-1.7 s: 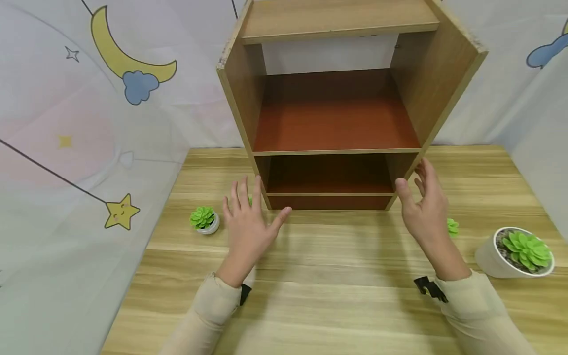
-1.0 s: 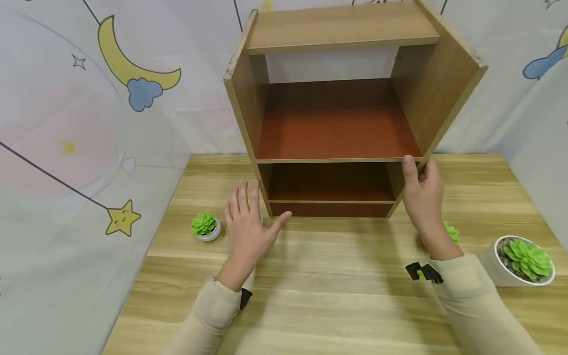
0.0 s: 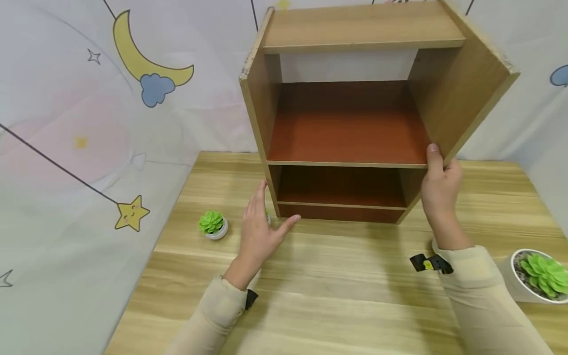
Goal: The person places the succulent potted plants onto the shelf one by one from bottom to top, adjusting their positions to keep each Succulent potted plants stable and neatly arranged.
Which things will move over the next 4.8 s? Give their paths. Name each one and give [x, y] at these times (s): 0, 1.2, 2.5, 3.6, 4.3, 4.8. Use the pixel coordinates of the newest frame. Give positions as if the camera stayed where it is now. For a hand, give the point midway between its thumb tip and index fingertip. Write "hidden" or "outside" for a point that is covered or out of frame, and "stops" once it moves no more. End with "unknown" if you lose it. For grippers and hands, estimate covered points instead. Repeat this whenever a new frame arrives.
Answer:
left hand: [277, 197] [243, 199] [208, 211] [210, 222] stops

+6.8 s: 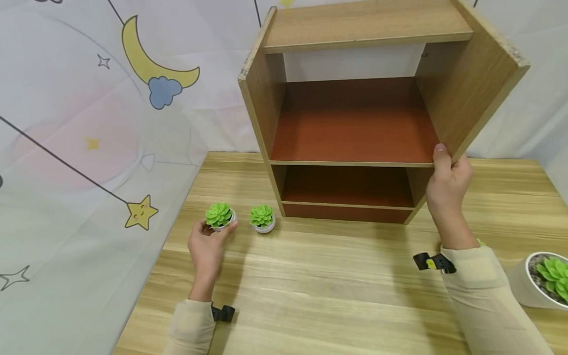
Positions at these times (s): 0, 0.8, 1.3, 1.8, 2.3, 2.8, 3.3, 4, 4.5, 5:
small green succulent in white pot: [221, 217] [223, 216] [228, 216] [235, 217] [244, 217] [254, 216] [262, 216] [271, 217] [277, 216] [281, 218]
left hand: [223, 219] [226, 219] [230, 219] [236, 219] [245, 219] [254, 219] [263, 220] [271, 222] [276, 220] [280, 222]

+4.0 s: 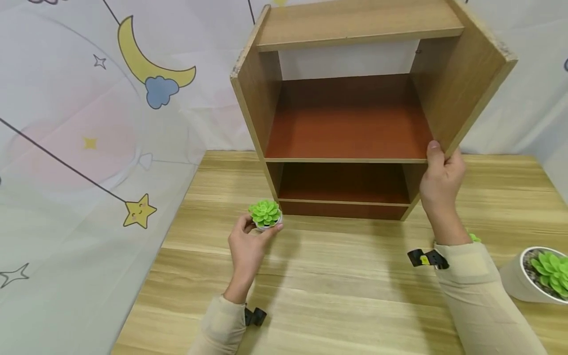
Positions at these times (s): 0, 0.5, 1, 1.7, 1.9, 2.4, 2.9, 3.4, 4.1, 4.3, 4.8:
small green succulent in white pot: [267, 215] [274, 214] [277, 216] [281, 212] [282, 211] [285, 206] [289, 204] [290, 205] [294, 202] stops
left hand: [268, 220] [273, 218] [276, 220] [280, 214] [282, 213] [285, 208] [287, 206] [289, 206] [292, 204] stops

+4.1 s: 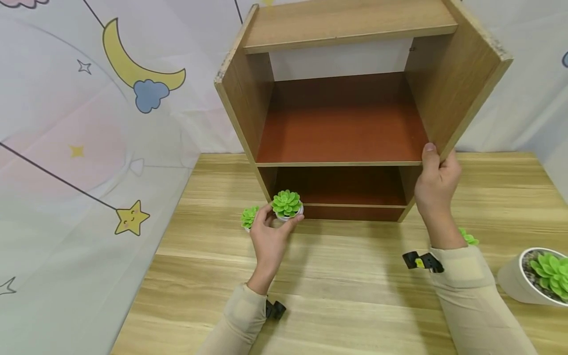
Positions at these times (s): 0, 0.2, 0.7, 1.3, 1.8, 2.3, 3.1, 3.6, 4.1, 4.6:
small green succulent in white pot: [288, 205] [287, 204] [290, 202] [293, 200] [293, 197] [292, 194] [295, 190] [298, 188] stops
left hand: [286, 208] [286, 205] [289, 206] [291, 204] [292, 199] [293, 196] [294, 192] [296, 190] stops

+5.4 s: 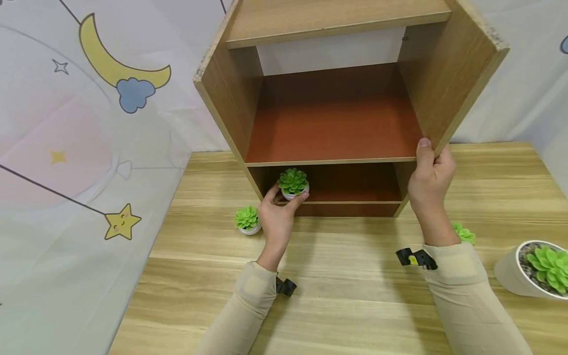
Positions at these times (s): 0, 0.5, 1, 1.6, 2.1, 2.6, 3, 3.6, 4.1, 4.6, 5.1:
left hand: [289, 186] [289, 185] [290, 185] [287, 188] [282, 196] [271, 199] [257, 199] [246, 202] [241, 204] [239, 206] [239, 209]

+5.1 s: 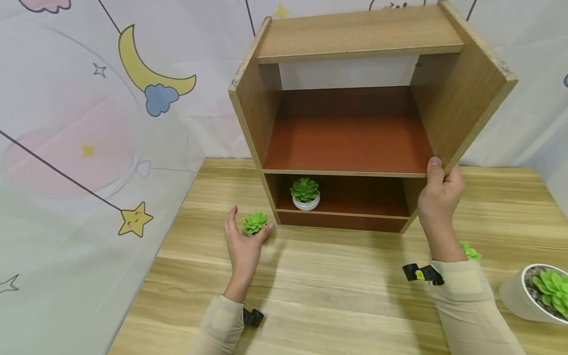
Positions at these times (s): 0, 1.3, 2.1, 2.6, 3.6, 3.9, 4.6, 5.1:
left hand: [250, 214] [253, 222] [254, 227] stops

